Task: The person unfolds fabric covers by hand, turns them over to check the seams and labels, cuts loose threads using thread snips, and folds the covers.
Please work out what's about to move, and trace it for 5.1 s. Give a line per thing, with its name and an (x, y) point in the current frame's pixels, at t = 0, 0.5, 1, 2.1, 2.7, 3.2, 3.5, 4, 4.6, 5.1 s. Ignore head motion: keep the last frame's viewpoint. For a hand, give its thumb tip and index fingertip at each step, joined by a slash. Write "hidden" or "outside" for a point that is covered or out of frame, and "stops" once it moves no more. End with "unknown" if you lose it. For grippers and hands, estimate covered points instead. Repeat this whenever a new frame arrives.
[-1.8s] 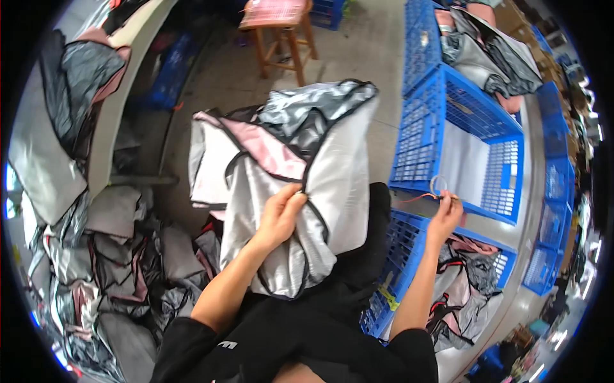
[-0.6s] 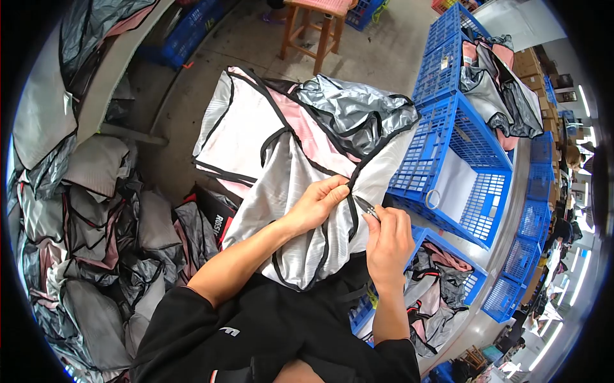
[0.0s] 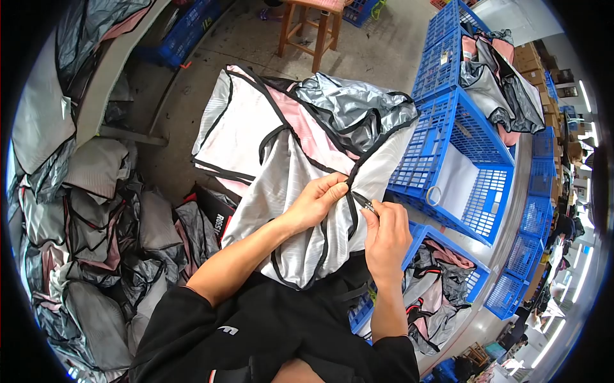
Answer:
silver, white and pink fabric cover: (302, 168) (303, 168) (343, 168) (302, 166) (283, 158) (312, 163) (319, 171) (329, 170) (309, 159) (332, 175)
thread snips: (369, 203) (372, 202) (478, 221) hidden hidden hidden hidden hidden hidden (452, 220)
left hand: (347, 187)/(353, 193) (347, 186)/(354, 193) (332, 182)/(337, 185) (364, 214)/(359, 204) (265, 152)/(247, 152) (261, 219)/(253, 224) (269, 210)/(263, 210) (336, 216)/(349, 205) (351, 266)/(360, 259) (328, 237)/(342, 235)

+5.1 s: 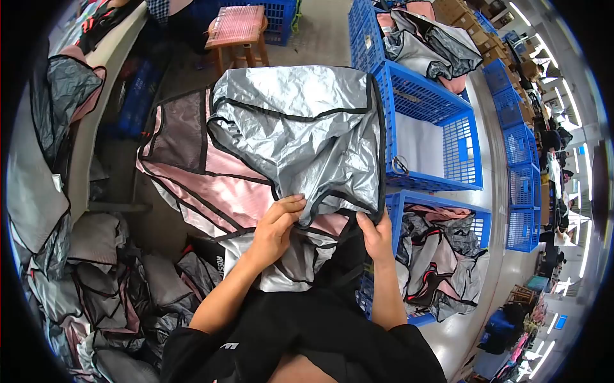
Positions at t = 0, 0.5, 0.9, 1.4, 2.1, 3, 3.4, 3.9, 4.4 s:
silver, white and pink fabric cover: (273, 168) (272, 167) (278, 161) (277, 157) (275, 160) (273, 171) (273, 177) (280, 157) (265, 179)
left hand: (292, 221)/(301, 213) (296, 228)/(306, 218) (306, 240)/(313, 229) (322, 243)/(322, 235) (206, 193)/(203, 196) (157, 186)/(146, 165) (232, 154)/(221, 162) (226, 168)/(214, 175) (215, 167)/(214, 170)
right hand: (359, 213)/(362, 196) (360, 214)/(363, 196) (394, 184)/(409, 152) (359, 90)/(382, 88) (384, 121)/(382, 126) (386, 134)/(374, 137) (382, 141)/(374, 145) (383, 133)/(384, 126) (343, 137)/(367, 116)

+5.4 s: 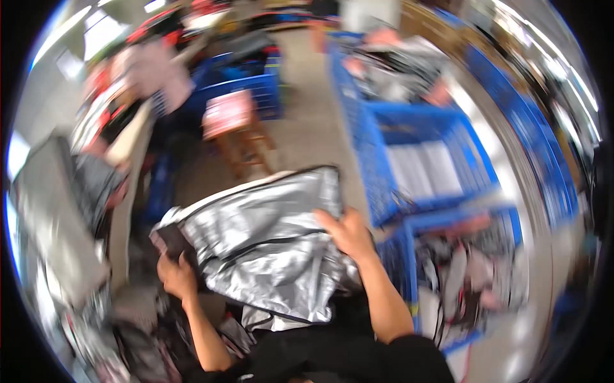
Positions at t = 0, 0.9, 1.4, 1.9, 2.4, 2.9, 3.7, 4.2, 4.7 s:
silver, white and pink fabric cover: (264, 244) (259, 245) (398, 122) (420, 158) stops
silver, white and pink fabric cover: (467, 276) (467, 276) (467, 276) (467, 276) (467, 276) (475, 266) (531, 213) (209, 257) (155, 265)
left hand: (183, 255)/(165, 253) (174, 263)/(157, 268) (206, 152)/(194, 122) (277, 235)/(270, 220) (229, 253)/(233, 256) (232, 254)/(236, 253) (261, 233)/(263, 231) (126, 286)/(130, 271) (201, 291)/(192, 274)
right hand: (316, 213)/(323, 217) (309, 211)/(320, 214) (562, 151)/(547, 170) (478, 252)/(483, 250) (451, 309)/(456, 312) (428, 297)/(437, 307) unknown

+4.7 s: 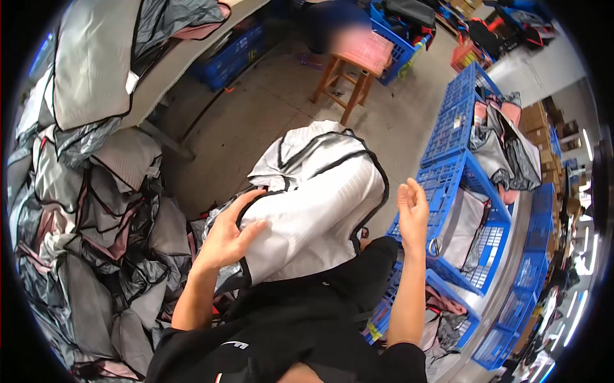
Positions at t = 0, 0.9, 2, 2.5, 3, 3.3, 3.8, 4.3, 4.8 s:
silver, white and pink fabric cover: (307, 206) (374, 235) (340, 225) (352, 208) (373, 215) (436, 209) (373, 195) (351, 187) (349, 186)
left hand: (266, 225)/(263, 193) (352, 180)/(337, 177) (286, 106)/(305, 122) (243, 219)/(255, 222) (322, 224)/(322, 231) (441, 204)/(434, 221) (483, 325)/(469, 320) (417, 249)/(408, 247) (273, 168)/(269, 151)
right hand: (399, 187)/(411, 179) (442, 257)/(429, 270) (443, 242)/(429, 235) (449, 231)/(439, 220) (462, 245)/(455, 234) (459, 287)/(460, 277) (447, 276)/(438, 264) (405, 243)/(437, 238) (407, 253)/(421, 253)

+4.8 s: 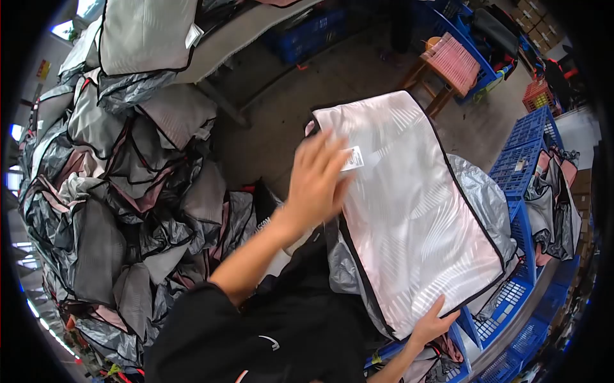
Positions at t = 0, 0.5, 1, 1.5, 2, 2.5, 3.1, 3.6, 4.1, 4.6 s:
silver, white and pink fabric cover: (413, 211) (400, 222) (400, 227) (401, 228) (398, 226) (399, 229) (407, 229) (431, 249) (446, 250) (434, 254)
left hand: (347, 174)/(350, 155) (320, 228)/(313, 214) (316, 216)/(311, 216) (313, 214)/(316, 207) (309, 216)/(314, 208) (307, 214)/(312, 207) (300, 214)/(306, 206) (337, 178)/(332, 173) (479, 207)/(487, 201) (477, 240)/(483, 233)
right hand: (444, 297)/(456, 299) (478, 305)/(499, 304) (476, 301)/(493, 297) (475, 302)/(493, 300) (475, 301)/(494, 300) (475, 302)/(493, 300) (473, 301)/(490, 302) (453, 322)/(463, 321) (448, 326)/(456, 330) (486, 364)/(505, 351)

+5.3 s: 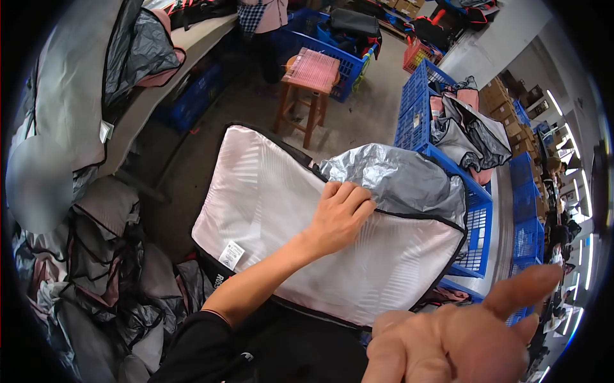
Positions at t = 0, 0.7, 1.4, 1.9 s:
silver, white and pink fabric cover: (331, 230) (388, 196) (319, 221) (313, 238)
left hand: (362, 214)/(369, 205) (387, 155)/(404, 148) (309, 285)/(314, 278) (297, 270)/(292, 264)
right hand: (521, 339)/(549, 246) (481, 212)/(493, 208) (376, 302)/(387, 296) (334, 323)/(319, 312)

